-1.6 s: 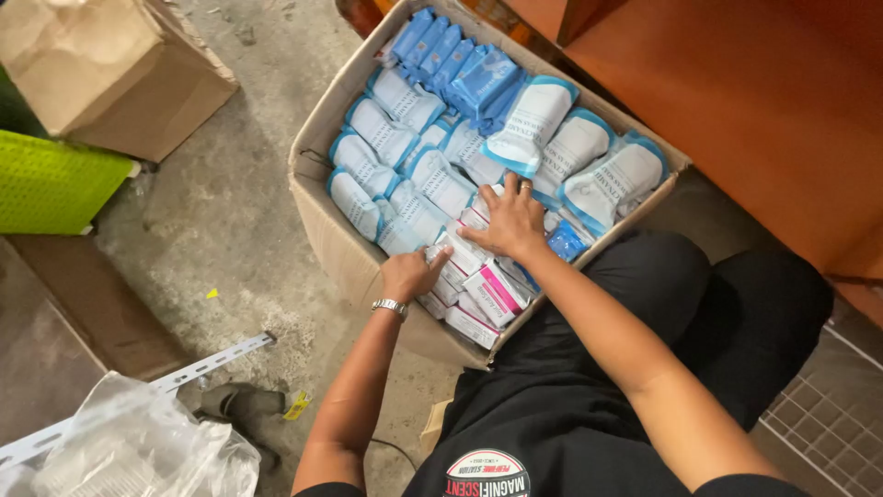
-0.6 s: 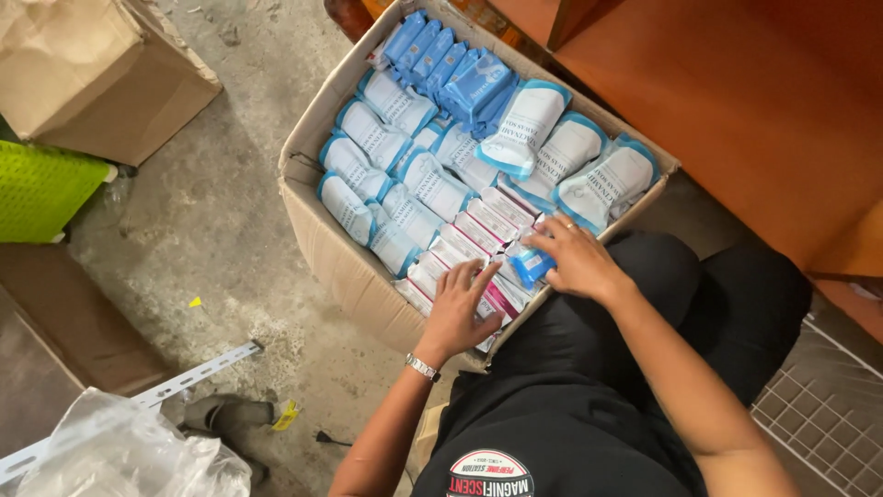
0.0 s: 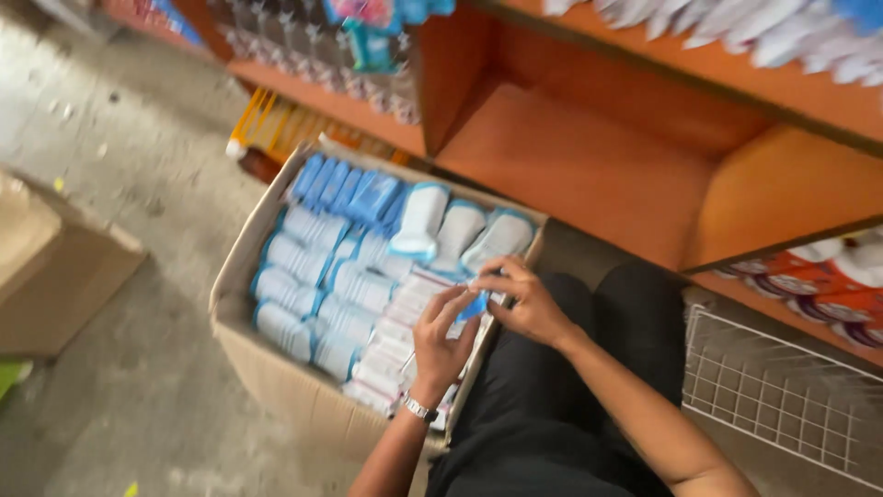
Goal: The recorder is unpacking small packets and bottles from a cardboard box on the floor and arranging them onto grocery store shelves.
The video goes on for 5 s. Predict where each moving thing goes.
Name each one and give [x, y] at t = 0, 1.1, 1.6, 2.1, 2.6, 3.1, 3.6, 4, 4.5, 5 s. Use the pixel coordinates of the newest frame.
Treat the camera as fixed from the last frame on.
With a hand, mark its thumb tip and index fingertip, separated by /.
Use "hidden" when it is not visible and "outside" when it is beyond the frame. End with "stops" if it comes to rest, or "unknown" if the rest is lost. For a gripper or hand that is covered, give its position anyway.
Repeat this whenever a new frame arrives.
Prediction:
small blue packet: [473, 305] outside outside hidden hidden hidden hidden hidden hidden hidden
bunch of white and pink soap packets: [440, 375] [440, 375] [440, 375] [440, 375] [440, 375] [441, 375] [444, 364] [448, 341] [464, 317] [690, 46]
left hand: [476, 317]/[473, 291] outside outside [609, 171]/[604, 120] [431, 358]/[430, 344] [425, 429]/[423, 389] [429, 427]/[429, 377] [440, 362]/[406, 333] [444, 303]/[454, 300] [636, 81]/[627, 54]
right hand: [487, 304]/[475, 287] outside outside [611, 142]/[597, 128] [463, 359]/[459, 343] [446, 389]/[456, 357] [444, 372]/[452, 354] [452, 346]/[450, 339] [483, 340]/[466, 294] [685, 111]/[722, 45]

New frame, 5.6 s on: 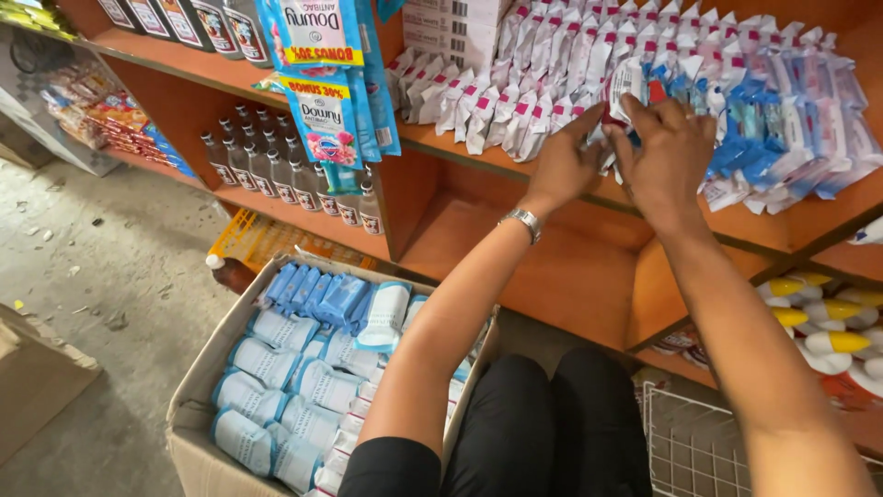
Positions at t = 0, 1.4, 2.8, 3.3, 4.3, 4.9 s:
white and pink soap packet: hidden hidden [390, 454] [394, 433] [363, 466] [378, 460]
left hand: [602, 142]/[603, 100] [569, 167]/[566, 138] [395, 459]/[392, 441] [393, 445]/[379, 424] [356, 458]/[366, 432] [354, 443]/[380, 432]

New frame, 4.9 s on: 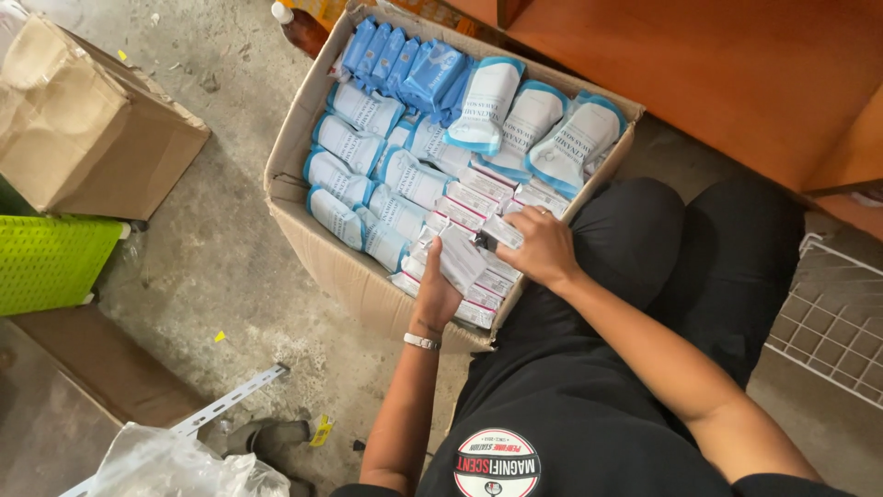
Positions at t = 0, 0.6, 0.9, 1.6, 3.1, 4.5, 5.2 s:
white and pink soap packet: [461, 258] [476, 263] [471, 272] [508, 205] outside hidden hidden
white and pink soap packet: [502, 232] [498, 231] [483, 242] [537, 193] outside hidden hidden
left hand: [436, 239]/[464, 231] [470, 240]/[472, 227] [453, 247]/[478, 228] [514, 166]/[532, 146] outside outside outside
right hand: [502, 247]/[506, 224] [490, 243]/[502, 218] [495, 232]/[486, 235] [545, 261]/[533, 155] outside unknown

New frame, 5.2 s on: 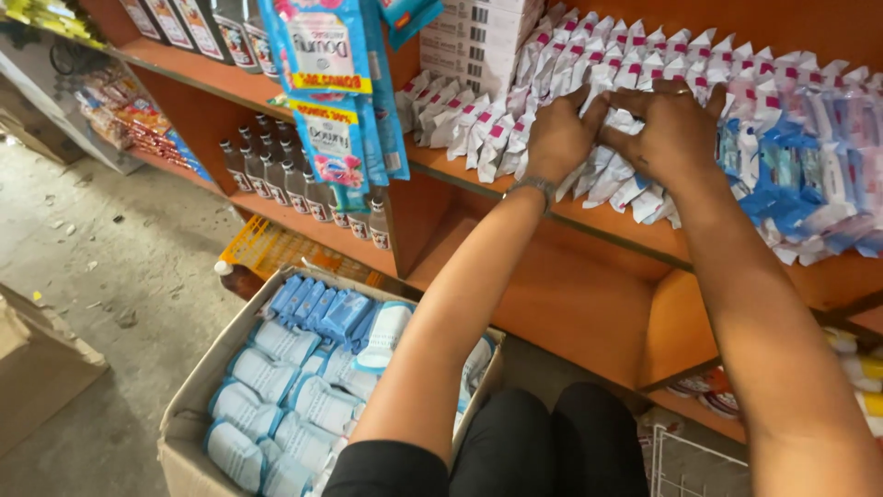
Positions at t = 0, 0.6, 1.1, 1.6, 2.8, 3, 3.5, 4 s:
bunch of white and pink soap packets: hidden hidden [411, 480] [400, 492] [420, 448] [414, 437] [493, 298] [561, 112]
left hand: [608, 96]/[586, 87] [543, 237]/[548, 216] [399, 423]/[402, 417] [387, 473]/[389, 468] [388, 449]/[404, 450] [387, 430]/[403, 425] [469, 296]/[476, 279] [531, 180]/[536, 119]
right hand: [596, 138]/[612, 101] [536, 236]/[532, 205] [412, 437]/[412, 423] outside/[412, 486] [446, 456]/[428, 435] [457, 448]/[426, 402] [496, 340]/[502, 284] [557, 157]/[547, 115]

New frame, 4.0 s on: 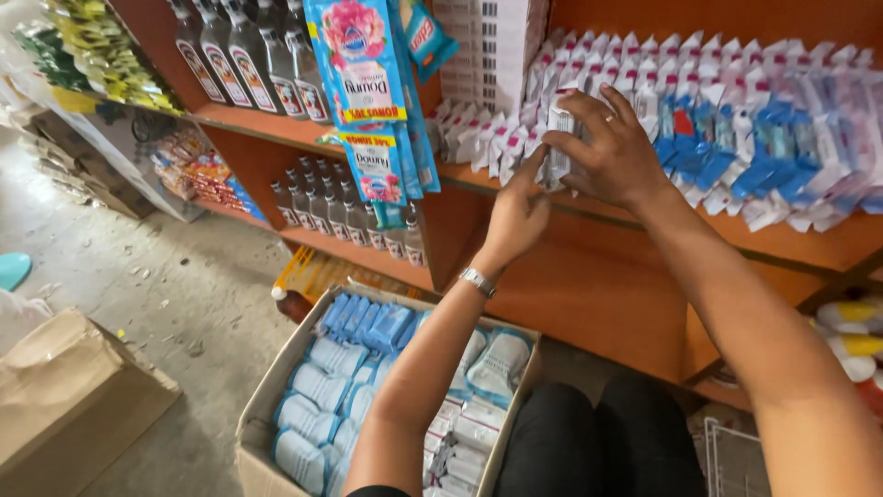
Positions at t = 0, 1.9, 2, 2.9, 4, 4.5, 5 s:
bunch of white and pink soap packets: hidden hidden hidden [476, 448] [484, 457] [486, 420] [486, 378]
left hand: [542, 198]/[542, 143] [536, 215]/[523, 180] [519, 258]/[509, 225] [470, 467]/[469, 434] [466, 474]/[463, 476] [469, 446]/[465, 454] [487, 409]/[467, 373]

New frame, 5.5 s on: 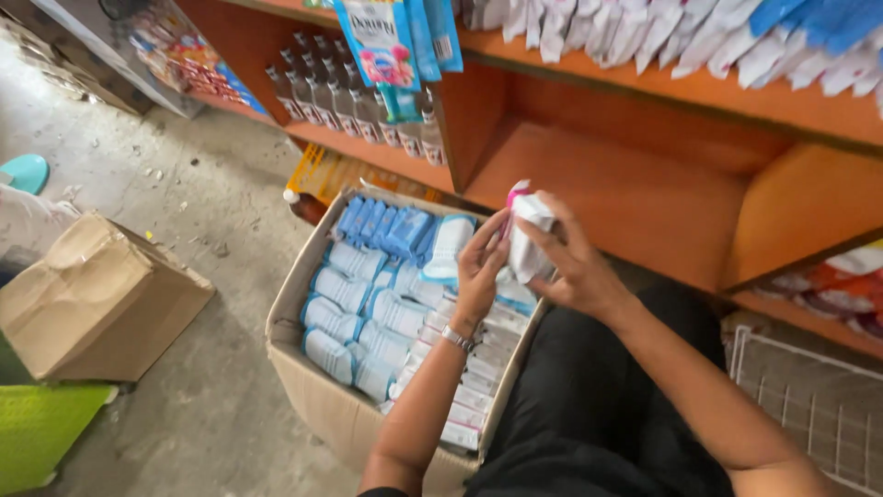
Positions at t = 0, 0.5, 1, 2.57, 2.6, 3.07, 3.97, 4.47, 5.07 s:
bunch of white and pink soap packets: [530, 235] outside outside hidden hidden hidden hidden hidden hidden
bunch of white and pink soap packets: hidden hidden hidden hidden hidden [470, 394] [452, 394] [476, 300] [469, 299]
left hand: [506, 247]/[503, 215] [550, 87]/outside [605, 31]/outside [548, 110]/[544, 59] [544, 128]/[541, 79] [479, 325]/[484, 310] [437, 368]/[442, 362] [459, 337]/[446, 316] [468, 325]/[439, 310]
right hand: [522, 283]/[518, 219] [588, 39]/outside outside [578, 77]/[576, 54] [570, 97]/[566, 77] [484, 318]/[479, 304] [455, 435]/[464, 385] [483, 293]/[475, 281] [477, 291]/[476, 278]

